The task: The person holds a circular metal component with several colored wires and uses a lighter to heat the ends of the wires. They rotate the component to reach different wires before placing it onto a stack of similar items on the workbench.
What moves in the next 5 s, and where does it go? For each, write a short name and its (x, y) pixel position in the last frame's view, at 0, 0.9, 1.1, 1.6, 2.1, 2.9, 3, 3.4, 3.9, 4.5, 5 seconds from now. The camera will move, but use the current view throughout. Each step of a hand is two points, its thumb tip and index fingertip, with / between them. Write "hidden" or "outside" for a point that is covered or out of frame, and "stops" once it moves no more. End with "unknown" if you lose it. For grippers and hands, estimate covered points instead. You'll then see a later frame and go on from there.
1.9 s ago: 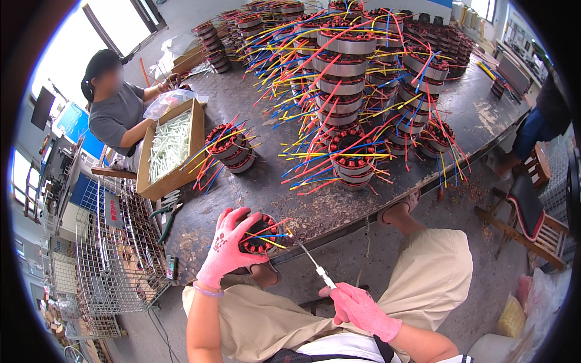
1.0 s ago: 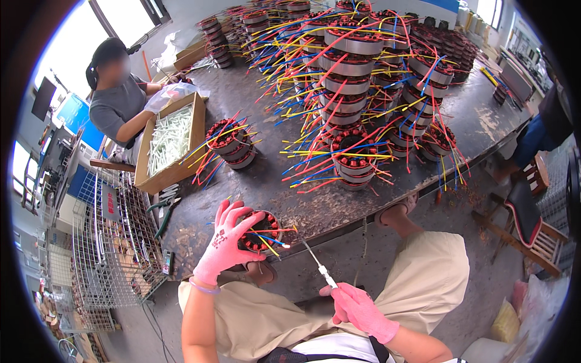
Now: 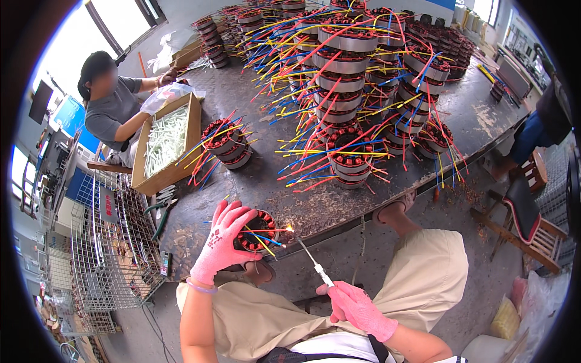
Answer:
metal stator with colored wires: (254, 231) (254, 231) (254, 231) (254, 231) (254, 230) (254, 230) (254, 230) (254, 229) (254, 231) (208, 127) (216, 129)
slim gas torch: (322, 273) (323, 272) (322, 273) (321, 273) (323, 273) (322, 272) (322, 272) (322, 272) (338, 272) (385, 262) (389, 261)
right hand: (332, 290)/(318, 293) (332, 290)/(319, 294) (330, 290)/(317, 294) (331, 290)/(317, 294) (331, 291)/(318, 293) (331, 290)/(317, 294) (331, 290)/(317, 294) (331, 290)/(317, 293) (348, 288)/(332, 290) (396, 278)/(373, 280) (402, 276)/(377, 278)

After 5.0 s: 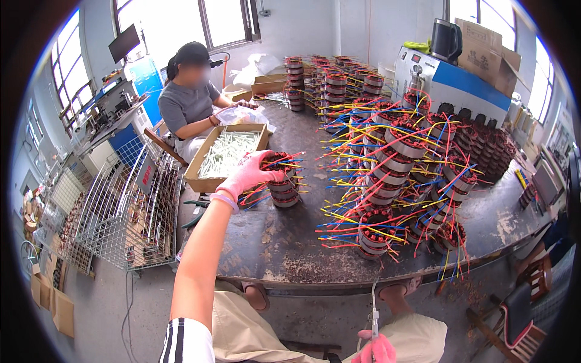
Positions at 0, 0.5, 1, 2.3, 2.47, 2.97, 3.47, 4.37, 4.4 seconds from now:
metal stator with colored wires: (377, 224) (377, 224) (367, 228) (269, 257) (269, 257) (271, 254) stops
slim gas torch: (375, 322) (380, 323) (387, 325) (325, 322) (321, 323) (311, 323) stops
left hand: (283, 177)/(274, 154) (287, 181)/(279, 157) (374, 251)/(375, 205) (287, 282)/(276, 236) (289, 281)/(276, 235) (270, 277)/(274, 236) stops
right hand: (381, 336)/(360, 334) (383, 339)/(365, 334) (390, 341)/(371, 342) (327, 338)/(318, 336) (324, 338)/(312, 336) (314, 338)/(304, 337) stops

